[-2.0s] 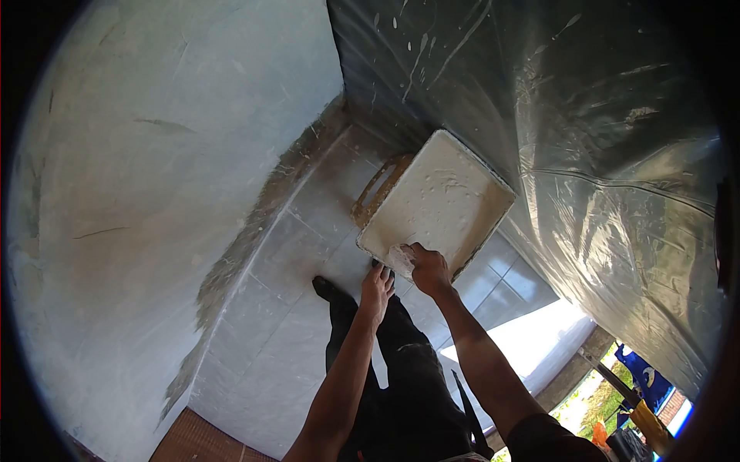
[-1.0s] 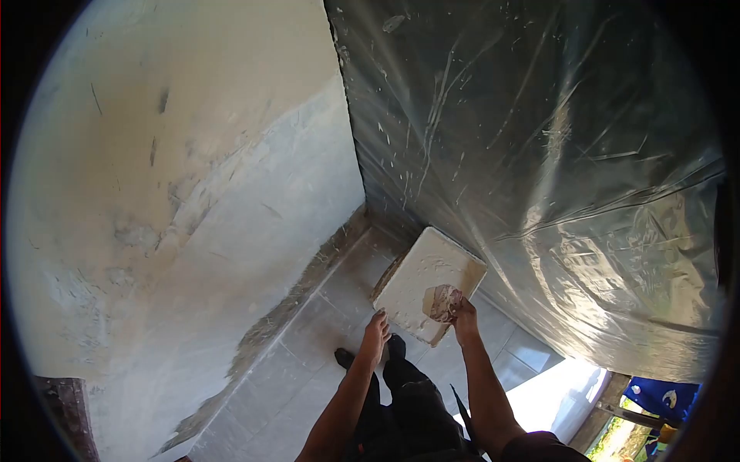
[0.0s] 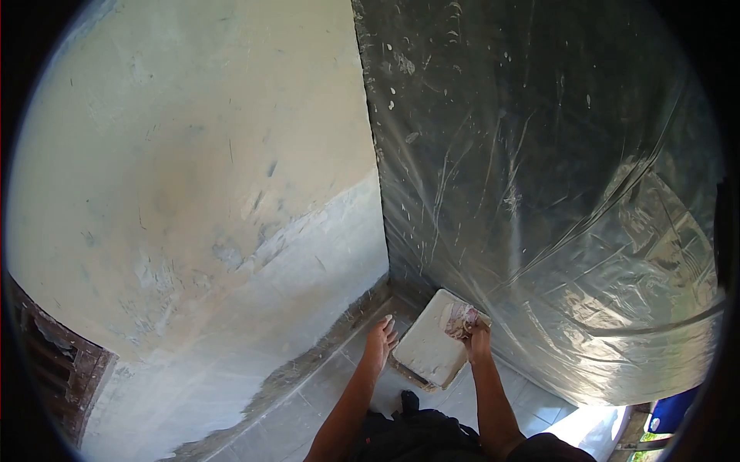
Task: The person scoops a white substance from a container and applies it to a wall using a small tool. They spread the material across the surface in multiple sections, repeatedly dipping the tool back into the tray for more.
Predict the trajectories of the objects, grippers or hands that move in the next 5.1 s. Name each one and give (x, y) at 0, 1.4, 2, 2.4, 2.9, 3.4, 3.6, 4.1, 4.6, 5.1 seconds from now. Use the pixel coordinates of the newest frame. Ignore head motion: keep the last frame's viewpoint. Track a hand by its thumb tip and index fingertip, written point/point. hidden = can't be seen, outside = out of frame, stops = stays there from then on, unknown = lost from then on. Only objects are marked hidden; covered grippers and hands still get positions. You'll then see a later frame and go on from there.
small pink plaster-covered scraper: (460, 321) (465, 312) (459, 306) (320, 197) (241, 253) (227, 263) (275, 178) (294, 166) (280, 158) (234, 157)
right hand: (466, 329)/(463, 315) (471, 318)/(468, 307) (462, 317)/(461, 298) (327, 210)/(326, 191) (253, 267)/(244, 243) (240, 280)/(229, 259) (278, 197)/(280, 174) (292, 194)/(290, 169) (285, 180)/(283, 148) (246, 181)/(235, 152)

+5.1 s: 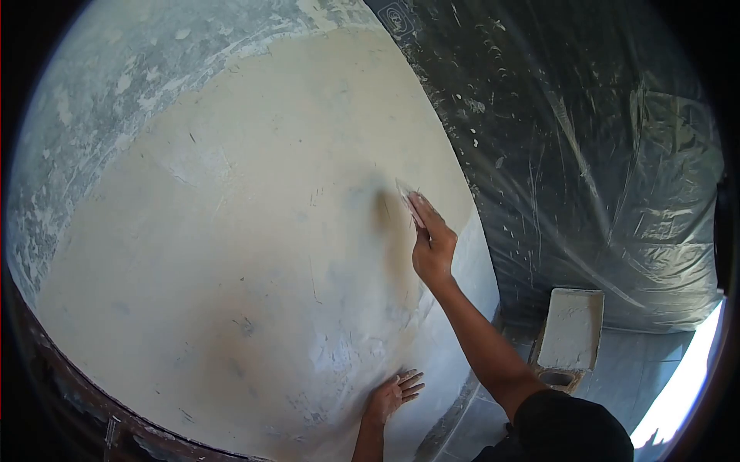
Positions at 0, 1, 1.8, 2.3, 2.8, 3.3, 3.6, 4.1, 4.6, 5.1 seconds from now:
small pink plaster-covered scraper: (410, 204) (418, 300) (415, 297) (409, 308) (405, 323) (412, 270) (429, 280) (408, 376) (405, 295) (431, 219)
left hand: (398, 374)/(417, 371) (399, 374)/(414, 368) (394, 386)/(409, 381) (395, 400)/(407, 395) (397, 401)/(406, 397) (397, 387)/(408, 384) (397, 387)/(407, 384) (399, 389)/(404, 386) (400, 387)/(406, 383) (404, 392)/(410, 384)
right hand: (426, 223)/(415, 198) (438, 313)/(422, 299) (422, 317)/(417, 294) (413, 324)/(413, 304) (408, 336)/(409, 316) (419, 289)/(413, 267) (442, 292)/(436, 278) (428, 376)/(417, 369) (410, 313)/(405, 291) (439, 234)/(436, 216)

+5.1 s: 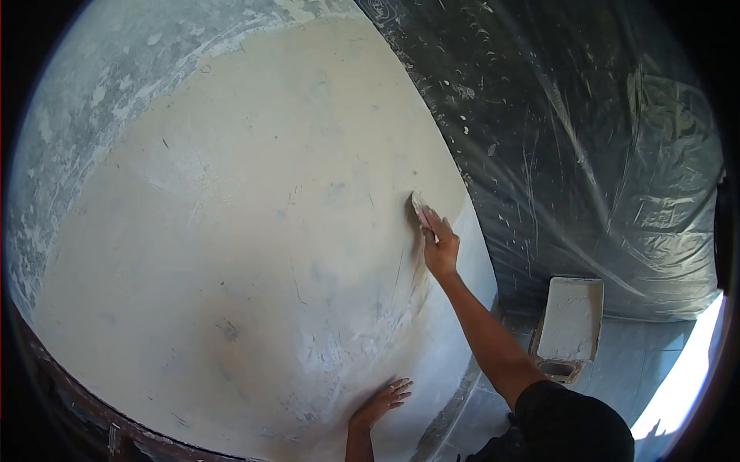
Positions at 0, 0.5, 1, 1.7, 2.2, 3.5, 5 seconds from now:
small pink plaster-covered scraper: (421, 211) (446, 252) (402, 354) (496, 388) (613, 354) (563, 347) (558, 344)
left hand: (399, 390)/(405, 380) (399, 387)/(406, 382) (388, 407)/(399, 400) (426, 411)/(437, 404) (544, 377)/(553, 378) (544, 355)/(557, 355) (542, 356)/(557, 364)
right hand: (429, 227)/(426, 208) (454, 270)/(452, 250) (414, 369)/(407, 353) (499, 396)/(500, 377) (617, 357)/(615, 347) (571, 347)/(565, 343) (567, 343)/(558, 339)

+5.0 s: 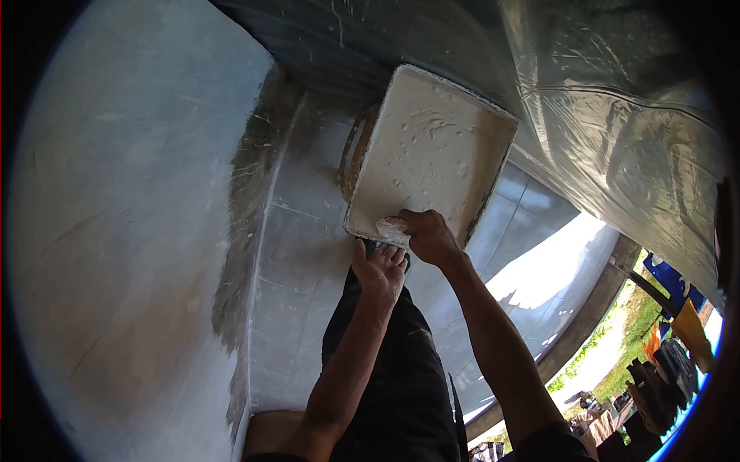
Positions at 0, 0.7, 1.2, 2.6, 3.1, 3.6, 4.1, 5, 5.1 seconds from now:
small pink plaster-covered scraper: (393, 229) (395, 232) (446, 230) hidden hidden hidden hidden hidden hidden
left hand: (357, 241)/(389, 244) (356, 243)/(390, 242) (355, 260)/(385, 256) outside outside (139, 448)/(143, 435) (134, 444)/(137, 432) outside/(155, 457) outside
right hand: (414, 232)/(396, 217) (413, 228)/(396, 216) (459, 247)/(455, 225) unknown

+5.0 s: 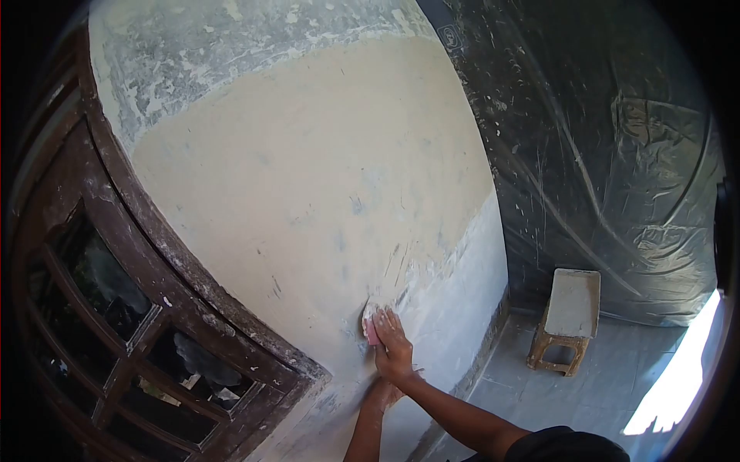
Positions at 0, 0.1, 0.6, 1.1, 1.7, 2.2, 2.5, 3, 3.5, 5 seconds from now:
small pink plaster-covered scraper: (371, 323) (368, 358) (388, 332) (378, 347) (400, 347) (396, 352) (421, 258) (403, 335) (372, 378) (408, 279)
left hand: (398, 367)/(411, 366) (399, 369)/(408, 363) (400, 369)/(412, 367) (402, 370)/(411, 365) (397, 368)/(409, 365) (398, 371)/(409, 368) (400, 365)/(412, 361) (397, 371)/(411, 371) (387, 396)/(399, 394) (385, 383)/(398, 378)
right hand: (382, 340)/(374, 318) (383, 373)/(370, 357) (398, 346)/(392, 329) (393, 358)/(381, 344) (416, 348)/(402, 340) (414, 355)/(402, 344) (433, 281)/(426, 258) (416, 351)/(409, 336) (387, 386)/(373, 374) (416, 295)/(410, 274)

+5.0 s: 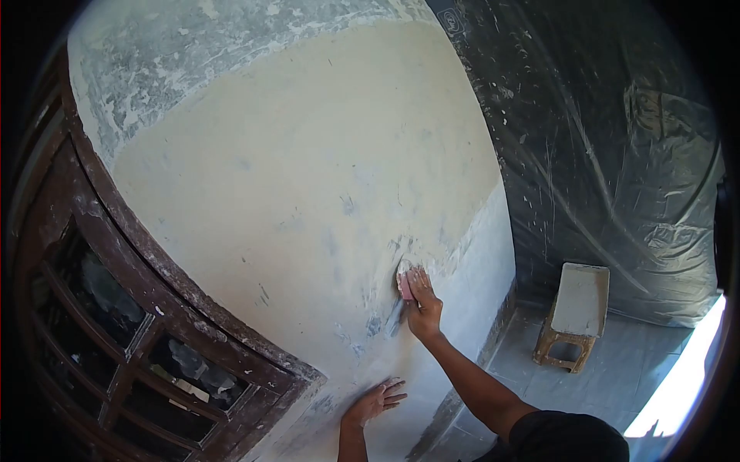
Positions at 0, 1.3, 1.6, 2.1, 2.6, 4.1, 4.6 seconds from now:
small pink plaster-covered scraper: (406, 280) (418, 364) (455, 373) (569, 340) (611, 320) (580, 322) (585, 321)
left hand: (383, 384)/(397, 378) (378, 393)/(395, 389) (404, 391)/(423, 388) (518, 347)/(521, 352) (551, 333)/(555, 338) (565, 327)/(579, 337) (563, 329)/(575, 342)
right hand: (415, 296)/(408, 274) (428, 373)/(423, 358) (458, 380)/(455, 363) (573, 342)/(569, 330) (614, 320)/(613, 313) (586, 320)/(582, 319) (589, 317)/(585, 316)

